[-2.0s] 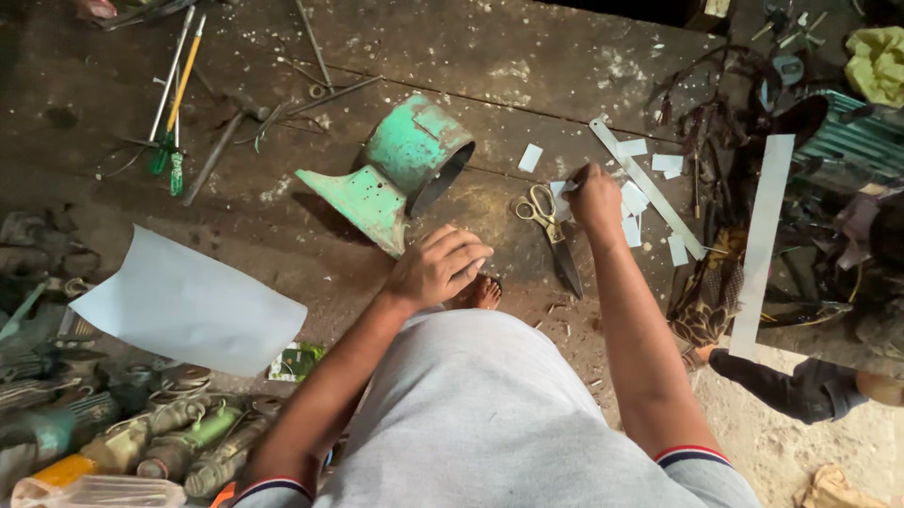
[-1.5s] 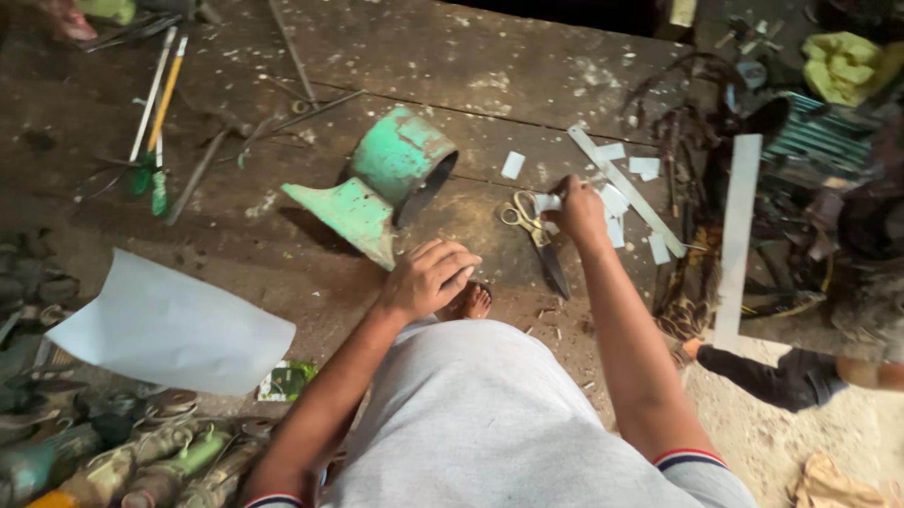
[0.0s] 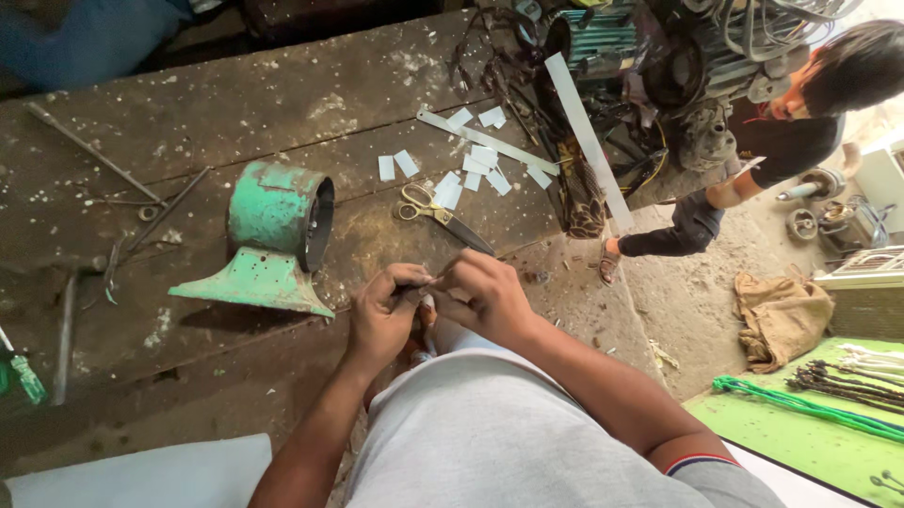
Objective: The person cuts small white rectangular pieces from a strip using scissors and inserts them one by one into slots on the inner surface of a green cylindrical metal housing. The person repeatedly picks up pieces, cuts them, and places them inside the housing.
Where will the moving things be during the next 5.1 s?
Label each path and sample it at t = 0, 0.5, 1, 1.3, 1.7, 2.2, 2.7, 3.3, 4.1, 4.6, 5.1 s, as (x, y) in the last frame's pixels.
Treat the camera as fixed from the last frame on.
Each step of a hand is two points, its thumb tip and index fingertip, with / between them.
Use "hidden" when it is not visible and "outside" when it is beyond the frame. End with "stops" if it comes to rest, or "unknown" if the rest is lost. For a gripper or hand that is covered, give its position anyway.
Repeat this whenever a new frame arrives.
gold-handled scissors: (441, 216) (441, 216) (441, 216) (441, 216) (441, 216) (441, 216) (441, 216) (441, 216) (432, 226) (430, 233) (433, 221)
small white rectangular piece: (425, 288) (441, 276) (431, 265) (434, 272) (417, 279) (416, 280) (425, 272) (432, 280) (400, 242) (401, 239) (409, 240)
left hand: (423, 286)/(424, 281) (431, 267)/(430, 261) (436, 274)/(434, 238) (428, 275)/(422, 263) (416, 279)/(413, 267) (414, 279)/(415, 269) (425, 275)/(420, 266) (424, 279)/(421, 269) (413, 271)/(411, 245) (411, 265)/(414, 243) (417, 247)/(426, 232)
right hand: (437, 296)/(441, 283) (451, 274)/(447, 263) (440, 267)/(446, 254) (446, 268)/(445, 253) (430, 290)/(426, 277) (427, 292)/(425, 279) (435, 273)/(439, 267) (440, 276)/(436, 271) (431, 229)/(434, 215) (418, 234)/(419, 224) (418, 220)/(424, 213)

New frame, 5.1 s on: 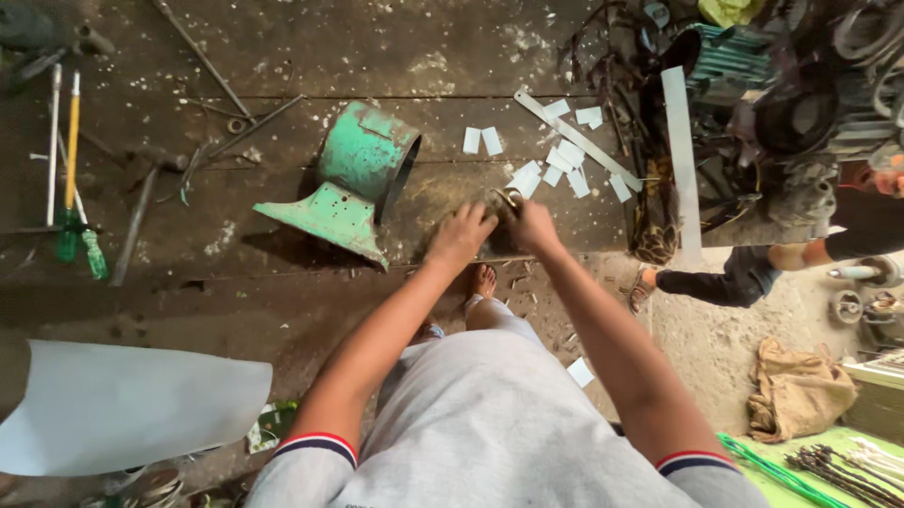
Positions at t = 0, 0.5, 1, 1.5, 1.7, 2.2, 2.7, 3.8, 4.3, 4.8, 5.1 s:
gold-handled scissors: (508, 205) (538, 226) (510, 206) (495, 202) (494, 210) (490, 202) (514, 198) stops
small white rectangular piece: (482, 218) (496, 222) (459, 210) (466, 212) (466, 213) (464, 208) (471, 204) hidden hidden hidden (393, 186)
left hand: (485, 227)/(497, 214) (490, 214)/(487, 215) (479, 228)/(477, 224) (476, 238)/(477, 218) (474, 244)/(476, 220) (478, 234)/(481, 226) (459, 199)/(454, 187) (379, 168)/(365, 152) stops
right hand: (493, 200)/(499, 195) (503, 220)/(508, 213) (493, 199)/(510, 200) (481, 202)/(487, 192) (481, 212)/(492, 205) (491, 205)/(490, 190) (477, 224)/(479, 192) (402, 188)/(396, 179) (393, 184)/(397, 180) (394, 189)/(399, 180) (396, 190)/(404, 183)

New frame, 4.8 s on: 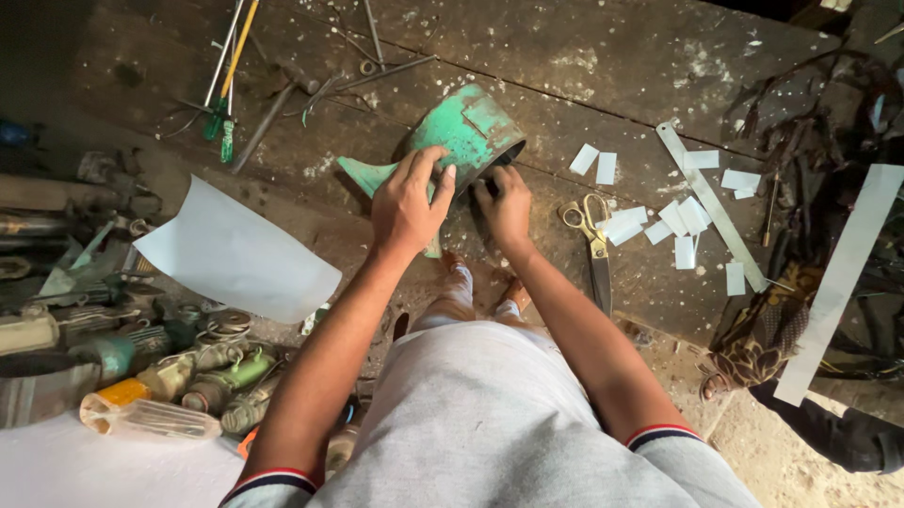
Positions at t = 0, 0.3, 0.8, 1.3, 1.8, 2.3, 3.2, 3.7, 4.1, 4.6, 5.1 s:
small white rectangular piece: hidden hidden hidden hidden hidden (642, 226) (590, 318) (593, 328) (573, 306) (549, 299) (526, 285)
left hand: (451, 168)/(443, 153) (452, 168)/(445, 151) (454, 169)/(446, 154) (452, 173)/(445, 157) (557, 282)/(558, 271) (555, 283)/(556, 271) (581, 308)/(599, 305) (589, 316)/(588, 304) (564, 323)/(563, 303) (541, 302)/(536, 285) (528, 277)/(532, 270)
right hand: (478, 183)/(486, 176) (481, 184)/(492, 180) (475, 175)/(491, 170) (594, 218)/(603, 208) (624, 226)/(639, 210) (639, 224)/(652, 214) (602, 336)/(608, 330) (616, 326)/(619, 321) (578, 320)/(584, 315) (570, 299)/(573, 288) (538, 303)/(546, 292)

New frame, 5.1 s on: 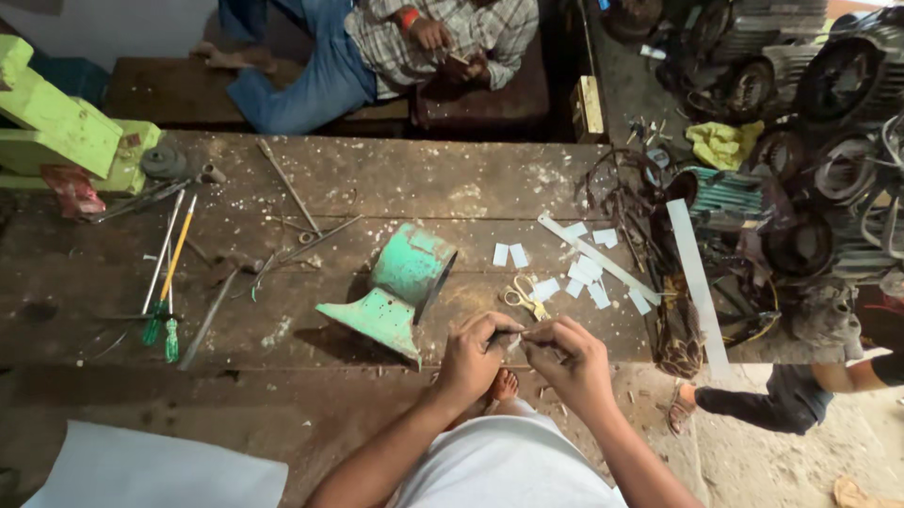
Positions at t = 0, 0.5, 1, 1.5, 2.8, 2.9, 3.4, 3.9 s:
gold-handled scissors: (537, 308) (537, 308) (537, 308) (537, 308) (529, 329) (525, 328) (550, 337) (554, 332)
small white rectangular piece: (514, 341) (520, 339) (538, 360) hidden (496, 315) (496, 314) (518, 318) (525, 314)
left hand: (512, 336)/(514, 327) (516, 332)/(515, 323) (532, 346)/(529, 339) (512, 307)/(510, 308) (501, 343)/(506, 327) (504, 338)/(507, 325) (511, 343)/(521, 332) (519, 308)/(513, 303)
right hand: (530, 350)/(532, 338) (530, 340)/(531, 332) (543, 353)/(547, 344) (540, 323)/(559, 299) (520, 324)/(514, 311) (525, 317)/(517, 301) (524, 323)/(522, 327) (533, 327)/(541, 310)

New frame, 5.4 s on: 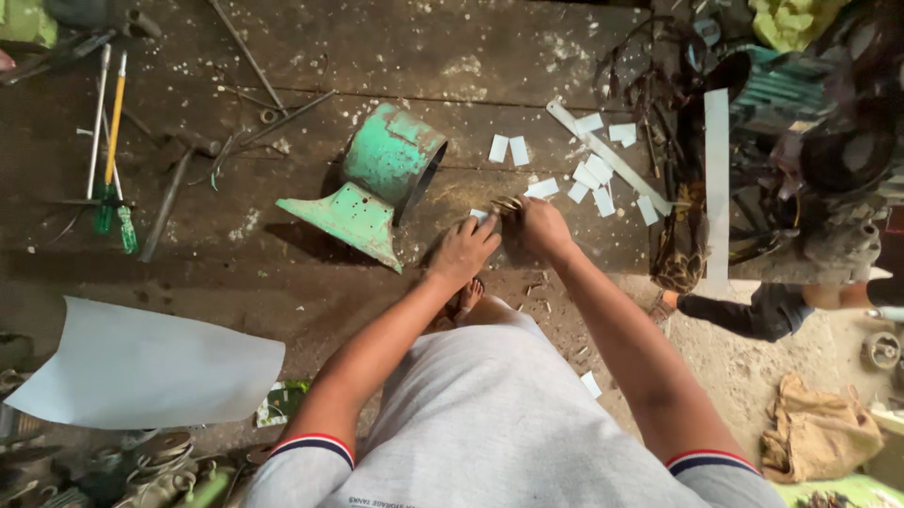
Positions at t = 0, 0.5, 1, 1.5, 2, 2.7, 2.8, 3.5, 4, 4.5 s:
gold-handled scissors: (510, 210) (544, 202) stops
small white rectangular piece: (479, 216) (482, 213) (450, 196) hidden hidden hidden hidden hidden hidden hidden
small white rectangular piece: (518, 151) (518, 151) (518, 151) (518, 151) (518, 151) (518, 151) (518, 151) (518, 151) (518, 151) (532, 126)
left hand: (489, 246)/(497, 233) (478, 216)/(476, 197) (443, 229)/(425, 218) (456, 254)/(443, 239) (457, 255)/(445, 236) (458, 257)/(443, 236) (458, 258)/(443, 238) (462, 256)/(450, 243) (459, 257)/(449, 240) (457, 259)/(448, 251)
right hand: (507, 213)/(513, 202) (492, 238)/(493, 210) (452, 204)/(453, 188) (427, 179)/(425, 170) (421, 173)/(428, 160) (427, 177)/(431, 169) (424, 176)/(428, 169) (427, 180)/(428, 158) (452, 176)/(441, 158) (509, 153)/(518, 127)

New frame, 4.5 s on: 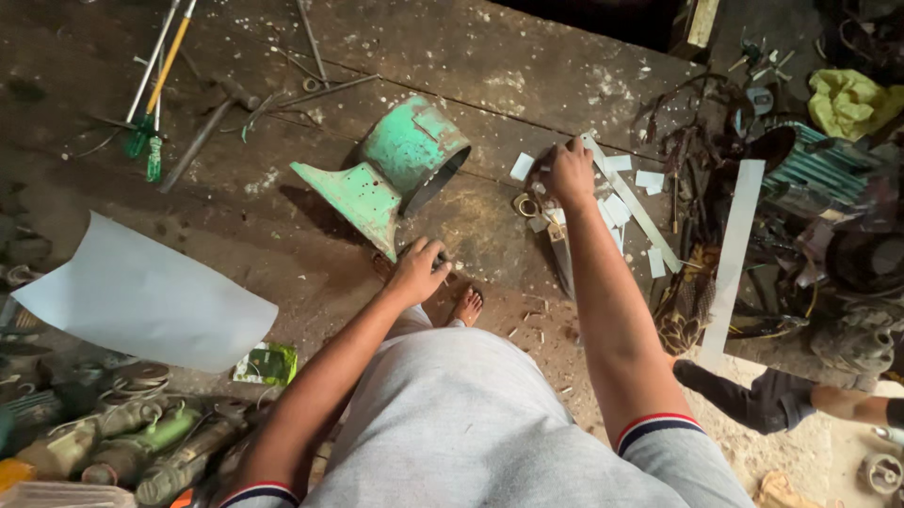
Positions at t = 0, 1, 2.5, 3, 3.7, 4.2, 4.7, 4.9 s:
small white rectangular piece: (559, 152) (530, 275) (499, 305) (501, 310) (501, 285) (494, 293) (497, 298) (498, 303)
left hand: (453, 263)/(446, 253) (512, 276)/(526, 263) (495, 296)/(498, 283) (499, 303)/(501, 287) (490, 289)/(489, 274) (489, 288)/(501, 281) (494, 289)/(495, 278) (491, 291)/(495, 287)
right hand: (530, 173)/(545, 149) (534, 304)/(537, 288) (514, 307)/(520, 299) (513, 305)/(521, 300) (510, 294)/(516, 282) (501, 312)/(507, 300) (510, 300)/(515, 293) (512, 303)/(514, 296)

